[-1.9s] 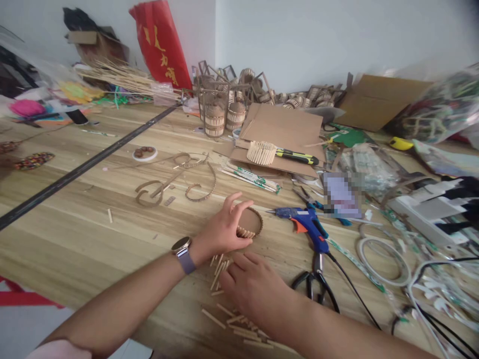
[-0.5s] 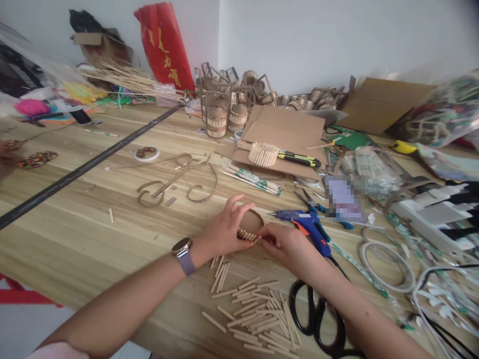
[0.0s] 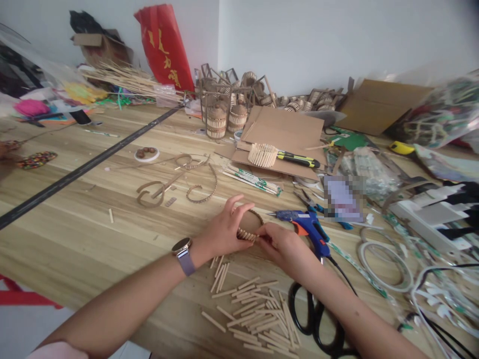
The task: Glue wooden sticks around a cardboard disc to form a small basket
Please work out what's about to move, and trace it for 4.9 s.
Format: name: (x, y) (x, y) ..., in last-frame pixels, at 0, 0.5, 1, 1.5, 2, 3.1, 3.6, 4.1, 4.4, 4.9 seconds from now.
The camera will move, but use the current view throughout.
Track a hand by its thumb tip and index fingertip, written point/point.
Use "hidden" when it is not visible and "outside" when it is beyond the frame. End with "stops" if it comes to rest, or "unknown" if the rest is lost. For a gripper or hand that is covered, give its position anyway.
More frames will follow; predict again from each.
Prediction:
blue hot glue gun: (307, 222) (307, 222) (307, 222) (306, 221) (305, 220) (297, 245) (295, 249) (293, 250) stops
right hand: (259, 239)/(256, 241) (259, 238)/(256, 242) (261, 237)/(255, 234) (306, 226)/(312, 228) (303, 226)/(308, 234) (282, 253)/(280, 253) (279, 254)/(286, 259) (278, 256)/(289, 262) stops

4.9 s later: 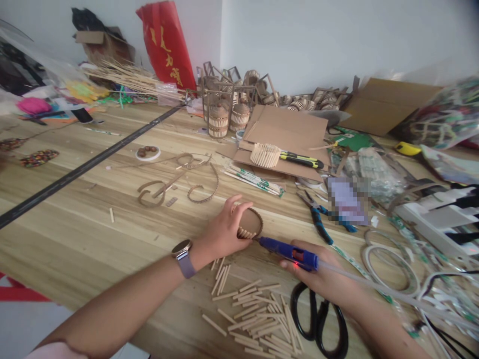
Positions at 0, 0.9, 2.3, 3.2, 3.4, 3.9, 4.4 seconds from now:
blue hot glue gun: (296, 255) (302, 230) (291, 224) stops
short wooden stick: hidden hidden (274, 253) (258, 235) (256, 236) stops
right hand: (280, 259)/(296, 266) (294, 231)/(291, 242) (282, 257)/(270, 257) (267, 236)/(258, 223) (262, 236)/(253, 222) (260, 235)/(249, 220) (258, 236)/(250, 230)

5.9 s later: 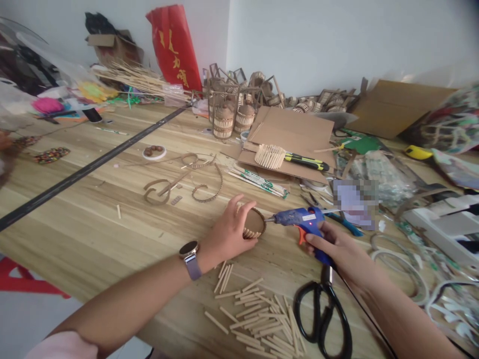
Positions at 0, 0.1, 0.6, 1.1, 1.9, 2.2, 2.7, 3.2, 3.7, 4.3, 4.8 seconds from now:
blue hot glue gun: (308, 221) (315, 227) (307, 239) (303, 247) (300, 252) (299, 254) (298, 255) (299, 255) (297, 230) (294, 228) (294, 228)
right hand: (301, 234)/(307, 238) (301, 240)/(306, 244) (291, 249)/(292, 251) (290, 254)/(289, 259) (286, 256)/(289, 260) (284, 257)/(287, 260) (285, 257)/(286, 259) (285, 257)/(284, 258) (294, 233)/(290, 245) (280, 262)/(273, 267) (256, 273)/(252, 281)

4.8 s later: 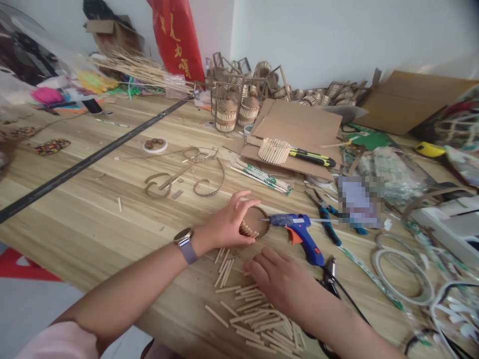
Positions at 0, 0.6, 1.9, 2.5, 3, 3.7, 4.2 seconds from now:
short wooden stick: (248, 273) (263, 239) (260, 236) (258, 237) (258, 235) hidden hidden
right hand: (257, 269)/(253, 277) (268, 240)/(262, 243) (264, 237)/(254, 233) (262, 236)/(253, 235) (261, 236)/(253, 236) (299, 231)/(305, 231) unknown

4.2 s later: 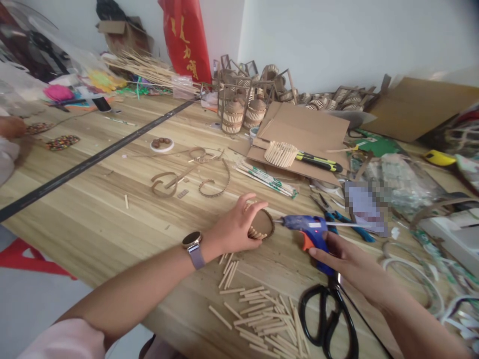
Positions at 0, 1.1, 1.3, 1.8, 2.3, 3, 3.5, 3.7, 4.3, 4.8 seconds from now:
blue hot glue gun: hidden (312, 252) (311, 252) (310, 254) (309, 254) (305, 229) (302, 226) stops
short wooden stick: hidden hidden hidden hidden hidden hidden hidden hidden (272, 256) (267, 238)

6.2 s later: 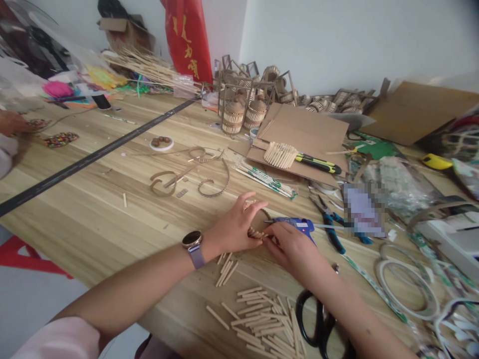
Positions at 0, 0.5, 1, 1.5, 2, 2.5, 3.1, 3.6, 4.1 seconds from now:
blue hot glue gun: (302, 226) (301, 229) (308, 224) (320, 234) (305, 248) (302, 250) stops
left hand: (260, 240)/(267, 205) (256, 238)/(267, 205) (254, 239)/(266, 205) (251, 236)/(264, 204) stops
right hand: (267, 236)/(264, 242) (301, 233)/(307, 241) (304, 234)/(309, 241) (303, 248)/(304, 252) (291, 256)/(288, 260) (288, 256)/(285, 256) stops

